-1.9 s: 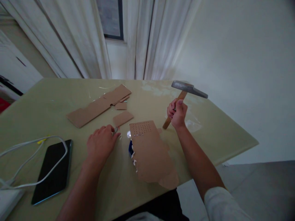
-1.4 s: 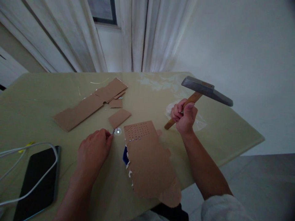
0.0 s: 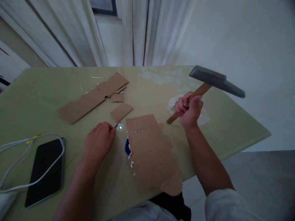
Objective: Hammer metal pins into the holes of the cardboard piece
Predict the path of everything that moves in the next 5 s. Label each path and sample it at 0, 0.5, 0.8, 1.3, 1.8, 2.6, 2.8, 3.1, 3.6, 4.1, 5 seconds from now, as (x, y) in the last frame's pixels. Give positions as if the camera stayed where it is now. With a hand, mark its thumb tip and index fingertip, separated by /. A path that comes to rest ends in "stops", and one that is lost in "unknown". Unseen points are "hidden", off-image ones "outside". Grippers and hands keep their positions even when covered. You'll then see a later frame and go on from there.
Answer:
hammer with wooden handle: (203, 90) (202, 90) (202, 90) (201, 91) (201, 91) (202, 90) (202, 91) (202, 90) (202, 91) (170, 104) (164, 119)
small metal pin: (115, 127) (133, 124) (142, 128) (142, 127) (143, 124) (142, 125) (143, 126) (143, 127) (144, 127) stops
left hand: (112, 129)/(111, 132) (131, 124)/(132, 123) (139, 128)/(139, 127) (140, 129)/(140, 128) (144, 127)/(143, 127) (142, 129)/(143, 129) (142, 128)/(143, 129) (142, 130)/(143, 130) (144, 130)/(144, 130) (143, 130)/(145, 129) (144, 129)/(148, 129)
right hand: (201, 94)/(187, 107) (201, 95)/(186, 106) (200, 95)/(186, 106) (200, 96)/(185, 107) (201, 96)/(185, 106) (202, 95)/(186, 106) (200, 95)/(185, 106) (200, 95)/(186, 106) (200, 94)/(186, 105) (172, 108)/(172, 119) (167, 127)/(185, 130)

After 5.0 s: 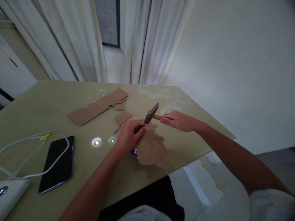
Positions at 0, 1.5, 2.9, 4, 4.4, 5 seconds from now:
hammer with wooden handle: (157, 117) (156, 118) (156, 119) (153, 123) (153, 123) (156, 119)
left hand: (143, 128)/(145, 127) (143, 128)/(146, 128) (142, 128)/(146, 127) (145, 131)/(146, 124) (145, 131)/(146, 124) (145, 131)/(144, 120)
right hand: (159, 120)/(171, 125) (157, 120)/(169, 126) (156, 121)/(167, 127) (154, 125)/(166, 131) (153, 126)/(165, 131) (157, 121)/(168, 128)

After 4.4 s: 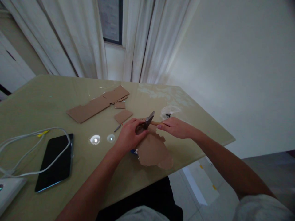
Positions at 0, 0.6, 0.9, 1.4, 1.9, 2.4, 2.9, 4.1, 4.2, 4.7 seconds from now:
hammer with wooden handle: (154, 123) (158, 119) (156, 122) (155, 122) (172, 99) (186, 102) (194, 103) (191, 104) (190, 104) (186, 103)
left hand: (146, 130)/(147, 123) (146, 131)/(145, 120) (147, 131)/(145, 120) (147, 131)/(145, 121) (133, 116)/(131, 114) (128, 116)/(128, 125) (139, 121)/(133, 126) (118, 126)/(116, 129) (117, 126)/(116, 130) (117, 115)/(117, 114)
right hand: (155, 126)/(167, 132) (160, 121)/(170, 128) (156, 125)/(167, 131) (156, 125)/(167, 130) (173, 101)/(168, 112) (184, 105)/(176, 112) (191, 105)/(182, 113) (189, 106)/(179, 113) (189, 106)/(179, 113) (182, 107)/(176, 115)

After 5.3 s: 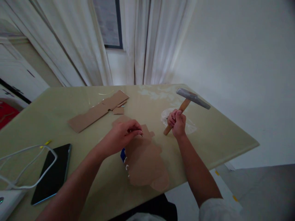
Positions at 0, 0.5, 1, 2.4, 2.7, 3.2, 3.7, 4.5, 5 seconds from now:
hammer with wooden handle: (185, 104) (187, 105) (188, 105) (164, 110) (147, 120) (145, 123) (156, 114) (181, 107) (180, 107)
dark blue support object: (123, 155) (123, 155) (123, 155) (123, 155) (123, 156) (124, 154) (152, 144) stops
left hand: (141, 132)/(140, 134) (137, 131)/(139, 135) (138, 132)/(141, 137) (116, 161)/(117, 144) (125, 166)/(125, 145) (125, 167)/(124, 150) (104, 157)/(110, 145) (138, 134)/(139, 132) (137, 136)/(141, 135)
right hand: (179, 110)/(174, 119) (181, 109)/(176, 119) (182, 109)/(176, 120) (159, 116)/(157, 124) (146, 128)/(154, 136) (145, 132)/(152, 139) (154, 119)/(156, 129) (175, 111)/(171, 122) (174, 111)/(170, 123)

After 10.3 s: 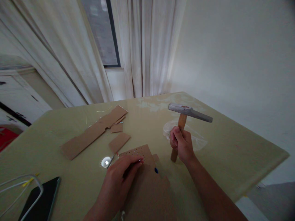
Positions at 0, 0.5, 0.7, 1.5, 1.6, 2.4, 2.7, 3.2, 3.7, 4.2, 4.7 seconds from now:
hammer with wooden handle: (182, 121) (170, 124) (161, 139) (156, 152) (157, 151) (157, 150) (155, 151) (155, 148) (154, 151) (154, 154) (156, 150)
right hand: (176, 126)/(174, 140) (170, 132)/(172, 143) (166, 149)/(173, 157) (164, 162)/(177, 166) (164, 161)/(177, 166) (163, 163)/(178, 167) (162, 162)/(179, 168) (162, 160)/(177, 165) (161, 162)/(178, 167) (162, 164)/(175, 167) (162, 162)/(178, 167)

